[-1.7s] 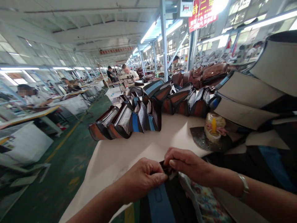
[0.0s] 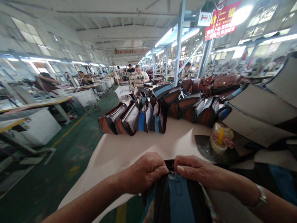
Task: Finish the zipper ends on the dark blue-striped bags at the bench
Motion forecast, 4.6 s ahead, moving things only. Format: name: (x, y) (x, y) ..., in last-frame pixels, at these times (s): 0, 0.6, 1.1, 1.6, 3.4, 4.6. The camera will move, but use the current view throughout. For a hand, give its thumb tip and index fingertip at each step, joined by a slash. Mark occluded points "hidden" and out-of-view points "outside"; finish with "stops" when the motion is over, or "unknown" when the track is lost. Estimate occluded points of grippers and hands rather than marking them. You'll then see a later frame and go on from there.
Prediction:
dark bag with blue and brown stripes: (177, 197) (182, 196) (181, 196) (183, 194) (162, 151) hidden
left hand: (169, 169)/(160, 178) (171, 171)/(169, 176) (170, 171)/(167, 174) (169, 168)/(166, 173) (134, 153)/(135, 154) unknown
right hand: (178, 171)/(183, 178) (181, 179)/(179, 179) (175, 174)/(182, 179) (178, 161)/(182, 178) (168, 150)/(167, 150) unknown

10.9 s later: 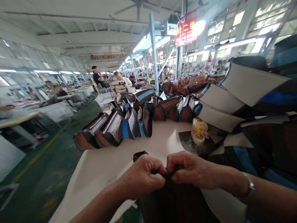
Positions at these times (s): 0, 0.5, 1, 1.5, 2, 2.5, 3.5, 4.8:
dark bag with blue and brown stripes: (171, 199) (173, 199) (173, 198) (174, 202) (173, 202) (171, 200) (137, 217) (139, 211)
left hand: (160, 184)/(165, 186) (167, 184)/(164, 185) (165, 178)/(169, 184) (177, 180)/(163, 190) (159, 157)/(160, 186) (168, 185)/(159, 191) (141, 195)/(141, 198) (147, 193)/(140, 193)
right hand: (175, 182)/(174, 180) (173, 181)/(172, 180) (178, 175)/(174, 176) (186, 188)/(182, 191) (182, 182)/(183, 186) (173, 176)/(174, 178) (147, 220)/(147, 184) (146, 193)/(147, 181)

